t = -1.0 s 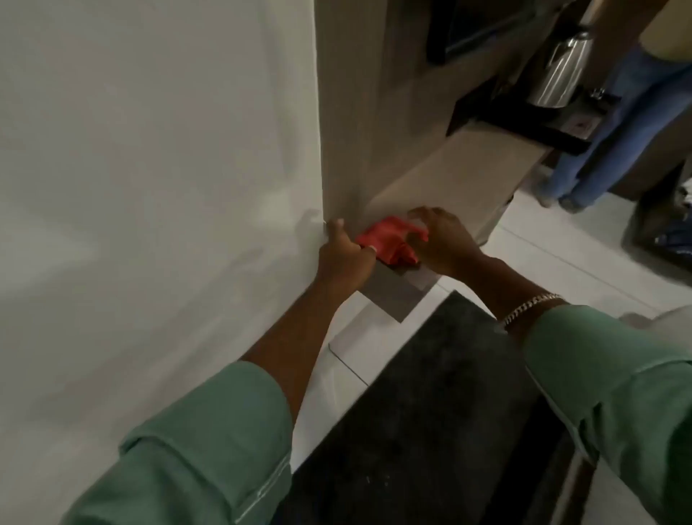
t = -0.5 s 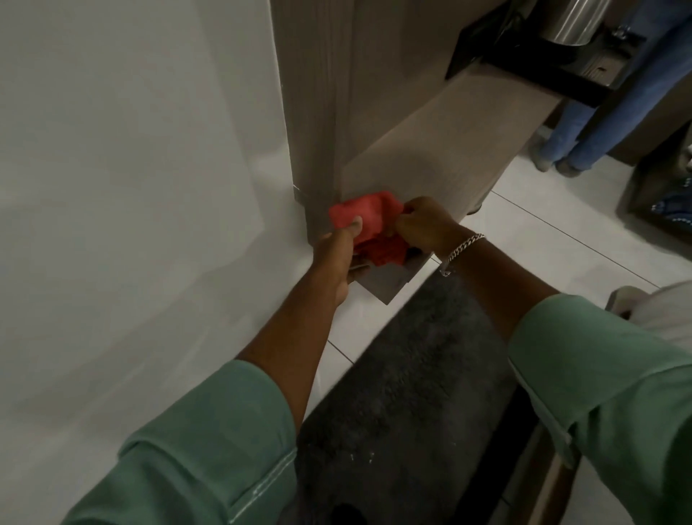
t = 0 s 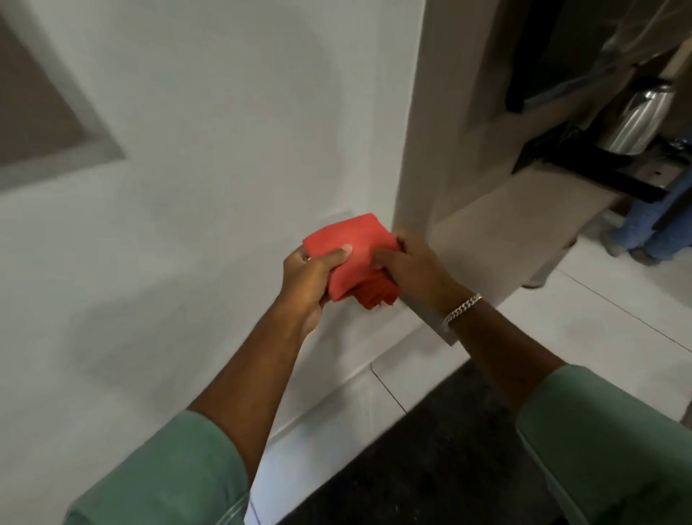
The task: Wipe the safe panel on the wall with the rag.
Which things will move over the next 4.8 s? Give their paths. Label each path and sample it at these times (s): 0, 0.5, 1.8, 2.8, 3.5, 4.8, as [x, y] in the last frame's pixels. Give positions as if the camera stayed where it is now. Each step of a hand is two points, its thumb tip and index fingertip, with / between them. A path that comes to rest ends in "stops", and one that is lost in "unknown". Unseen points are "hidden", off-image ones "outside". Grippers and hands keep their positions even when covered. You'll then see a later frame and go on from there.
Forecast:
red rag: [353, 258] outside outside outside outside outside
left hand: [350, 250]/[338, 239] outside unknown
right hand: [371, 262]/[373, 254] outside unknown

